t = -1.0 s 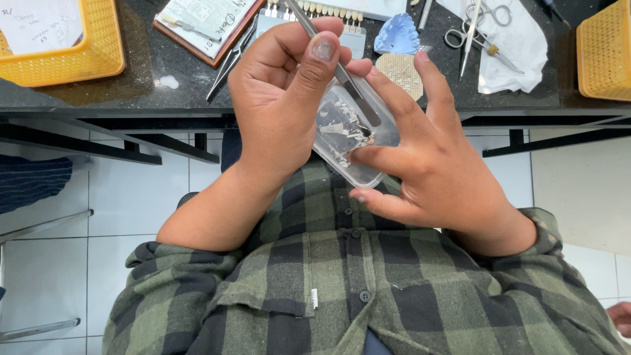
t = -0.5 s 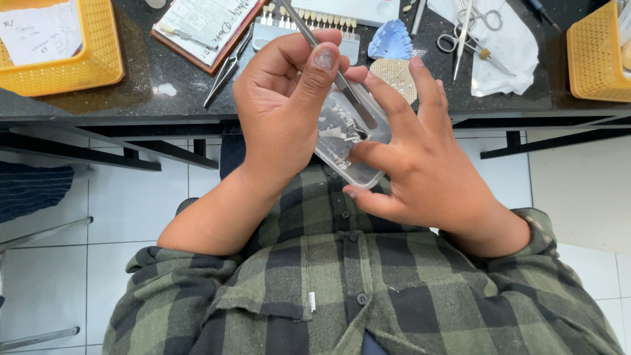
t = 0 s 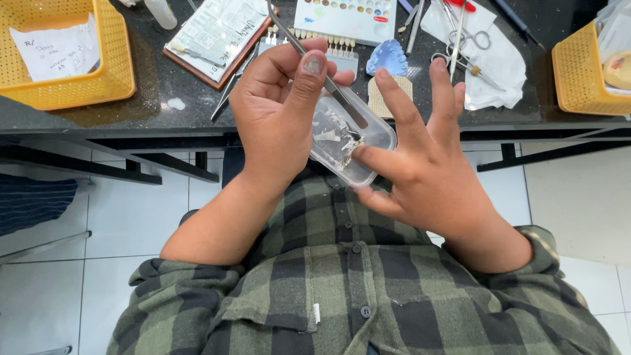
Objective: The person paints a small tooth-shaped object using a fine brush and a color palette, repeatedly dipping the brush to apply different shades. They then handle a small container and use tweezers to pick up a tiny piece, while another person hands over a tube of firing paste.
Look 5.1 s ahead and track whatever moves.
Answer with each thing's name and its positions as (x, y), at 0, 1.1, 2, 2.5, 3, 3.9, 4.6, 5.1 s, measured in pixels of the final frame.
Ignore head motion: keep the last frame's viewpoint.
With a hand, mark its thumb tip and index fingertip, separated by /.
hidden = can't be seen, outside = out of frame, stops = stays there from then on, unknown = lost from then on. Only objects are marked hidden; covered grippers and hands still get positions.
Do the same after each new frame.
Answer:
metal tweezers: (317, 71) (318, 74) (323, 76) (326, 76) (327, 75) (322, 59) (323, 56) (326, 61)
left hand: (314, 67)/(324, 65) (314, 65)/(323, 55) (321, 66)/(330, 53) (323, 69)/(328, 58) (323, 71)/(329, 60) (315, 52)/(330, 38) (313, 47)/(330, 34) (321, 55)/(334, 43)
right hand: (358, 191)/(363, 159) (362, 184)/(351, 150) (370, 187)/(363, 164) (367, 189)/(360, 164) (365, 191)/(361, 162) (315, 264)/(318, 251) (284, 298)/(277, 282) (280, 292)/(274, 278)

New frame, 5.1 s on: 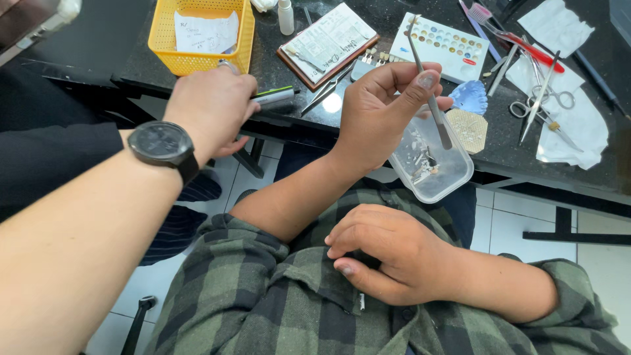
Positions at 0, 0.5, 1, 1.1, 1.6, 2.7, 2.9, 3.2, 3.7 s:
metal tweezers: (426, 87) (429, 92) (425, 85) (425, 85) (425, 85) (394, 93) (368, 91) (347, 75) (365, 99)
clear plastic container: (428, 154) (432, 159) (429, 154) (428, 154) (428, 153) (406, 170) (391, 170) (370, 157) (375, 174)
small tooth crown: (415, 19) (417, 25) (412, 19) (409, 19) (411, 17) (364, 5) outside outside (341, 10)
left hand: (426, 81)/(436, 74) (429, 91)/(438, 86) (425, 84)/(431, 81) (424, 83)/(430, 81) (422, 86)/(431, 84) (389, 93)/(407, 90) (363, 94)/(383, 93) (342, 69)/(361, 70) (360, 94)/(380, 89)
right hand: (342, 268)/(340, 255) (498, 300)/(467, 284) (574, 248)/(520, 237) (572, 245)/(519, 235) (591, 244)/(535, 233) (427, 104)/(430, 101) (348, 105)/(352, 94) (297, 103)/(294, 87) (232, 103)/(216, 84)

